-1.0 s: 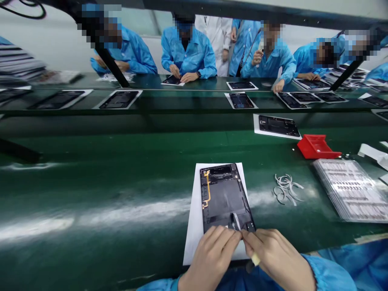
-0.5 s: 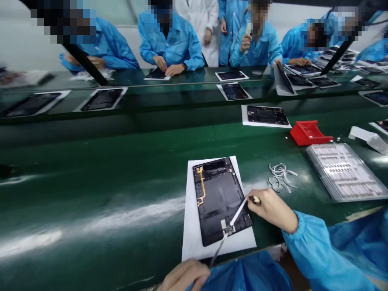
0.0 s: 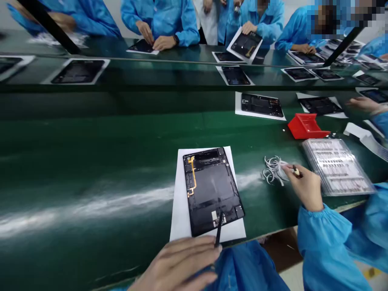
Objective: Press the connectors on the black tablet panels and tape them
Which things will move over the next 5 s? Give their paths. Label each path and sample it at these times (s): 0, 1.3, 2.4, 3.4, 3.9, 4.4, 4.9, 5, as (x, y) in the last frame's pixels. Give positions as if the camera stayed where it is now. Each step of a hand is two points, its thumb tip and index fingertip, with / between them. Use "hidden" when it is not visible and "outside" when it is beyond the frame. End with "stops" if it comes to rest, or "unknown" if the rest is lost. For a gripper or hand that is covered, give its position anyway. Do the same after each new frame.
black tablet panel on white sheet: (212, 190) (212, 190) (212, 190) (215, 188) (212, 188) (208, 185) (148, 112) (147, 110)
black tweezers with tape band: (295, 171) (237, 193) (236, 182) (233, 176) (226, 185) (233, 175) (243, 166) (242, 166)
left hand: (209, 259)/(219, 247) (213, 166)/(213, 167) (218, 221)/(221, 201) (180, 194)/(187, 186) (195, 195)/(190, 182) (186, 188)/(183, 178) (131, 120)/(134, 117) (130, 116)/(132, 113)
right hand: (286, 167)/(288, 165) (240, 187)/(229, 180) (231, 176)/(219, 174) (232, 171)/(227, 165) (233, 182)/(215, 172) (237, 170)/(223, 162) (241, 163)/(232, 158) (241, 163)/(232, 159)

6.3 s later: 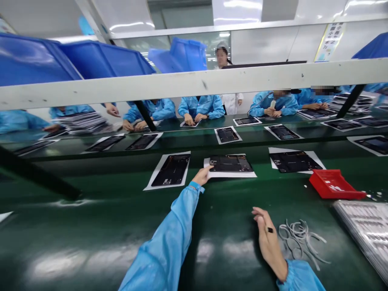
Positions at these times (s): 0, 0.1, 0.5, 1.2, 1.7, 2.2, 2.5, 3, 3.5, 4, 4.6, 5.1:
black tablet panel on white sheet: (230, 164) (230, 172) (212, 233) (219, 262) stops
black tweezers with tape band: (269, 230) (276, 231) (262, 238) (261, 229) (260, 238) (258, 248) (259, 243) (259, 233) (258, 234) (257, 235) (262, 236) (267, 230)
left hand: (214, 164)/(215, 165) (215, 174)/(217, 175) (203, 270)/(206, 257) (231, 238)/(235, 229) (237, 227)/(237, 228) (235, 229)/(236, 231) (234, 230)/(235, 233) (235, 230)/(236, 233) (235, 231)/(235, 234) (235, 231)/(234, 235) (235, 231)/(234, 233) (233, 226)/(234, 223)
right hand: (261, 219)/(255, 212) (268, 218)/(259, 217) (251, 227)/(252, 228) (248, 225)/(250, 222) (246, 233)/(248, 236) (248, 240)/(245, 242) (247, 234)/(246, 237) (246, 229)/(248, 230) (244, 231)/(246, 232) (244, 232)/(245, 235) (248, 232)/(251, 236) (254, 225)/(257, 227)

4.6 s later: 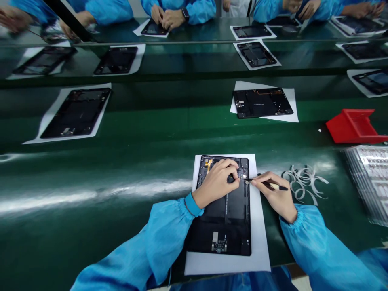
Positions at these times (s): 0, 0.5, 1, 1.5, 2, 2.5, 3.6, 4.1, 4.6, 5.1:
black tweezers with tape band: (270, 185) (276, 179) (266, 191) (218, 289) (245, 284) outside (263, 244) (323, 198) (237, 220) (238, 222)
white adhesive backing strip: hidden hidden hidden (219, 277) (219, 277) (251, 281) (246, 254) (314, 195) hidden hidden
left hand: (236, 179)/(236, 182) (236, 176)/(237, 173) (231, 180)/(230, 180) (199, 288)/(206, 266) (235, 271)/(238, 265) (247, 274)/(256, 276) (208, 290)/(219, 275) outside (236, 177)/(233, 176) (234, 174)/(230, 174)
right hand: (254, 181)/(256, 184) (262, 175)/(263, 175) (259, 187)/(248, 186) (228, 270)/(207, 255) (255, 265)/(234, 254) (275, 289)/(254, 262) (264, 243)/(258, 242) (315, 198)/(321, 207) (244, 214)/(234, 207) (247, 214)/(235, 210)

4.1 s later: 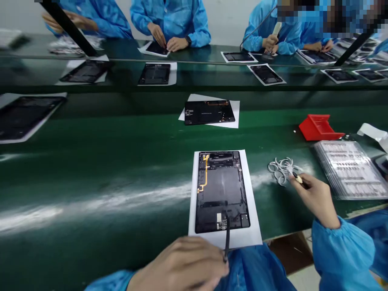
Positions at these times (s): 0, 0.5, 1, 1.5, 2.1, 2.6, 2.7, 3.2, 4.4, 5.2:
black tablet panel on white sheet: (221, 191) (221, 191) (221, 191) (221, 191) (223, 189) (226, 190) (226, 193) (226, 123) (218, 107) (218, 107)
black tablet panel on white sheet: (209, 112) (209, 112) (209, 112) (209, 112) (209, 112) (209, 112) (209, 112) (209, 112) (165, 113) (216, 193)
black tweezers with tape band: (297, 178) (232, 203) (233, 204) (234, 224) (243, 171) (239, 168) (240, 167) (249, 161) (240, 162) (242, 173)
left hand: (220, 269)/(236, 259) (229, 166)/(227, 166) (228, 165)/(224, 166) (228, 167)/(225, 164) (196, 179)/(191, 165) (199, 193)/(201, 189) (205, 191)/(203, 185) (213, 117)/(207, 114) (134, 112)/(136, 112) (209, 227)/(209, 225)
right hand: (291, 178)/(297, 186) (237, 198)/(229, 193) (240, 197)/(230, 195) (230, 207)/(228, 210) (241, 168)/(236, 167) (243, 169)/(242, 168) (243, 169)/(242, 168) (251, 161)/(247, 160) (243, 163)/(239, 163) unknown

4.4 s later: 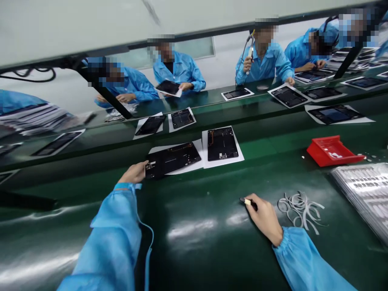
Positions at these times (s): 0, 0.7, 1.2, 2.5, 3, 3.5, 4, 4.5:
black tablet panel on white sheet: (173, 159) (219, 247) (227, 254) (227, 245) stops
black tweezers with tape band: (246, 201) (248, 215) (250, 227) (256, 209) (256, 207) (257, 206) (256, 206) (252, 204)
left hand: (150, 162)/(152, 162) outside unknown

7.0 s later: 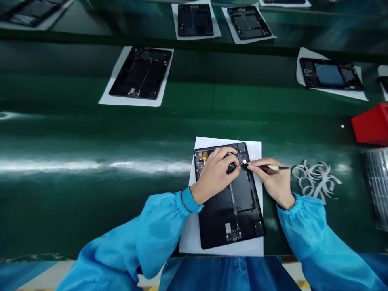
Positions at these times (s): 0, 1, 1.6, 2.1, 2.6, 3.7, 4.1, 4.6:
black tweezers with tape band: (270, 167) (270, 167) (275, 170) (275, 171) (271, 176) (274, 167) stops

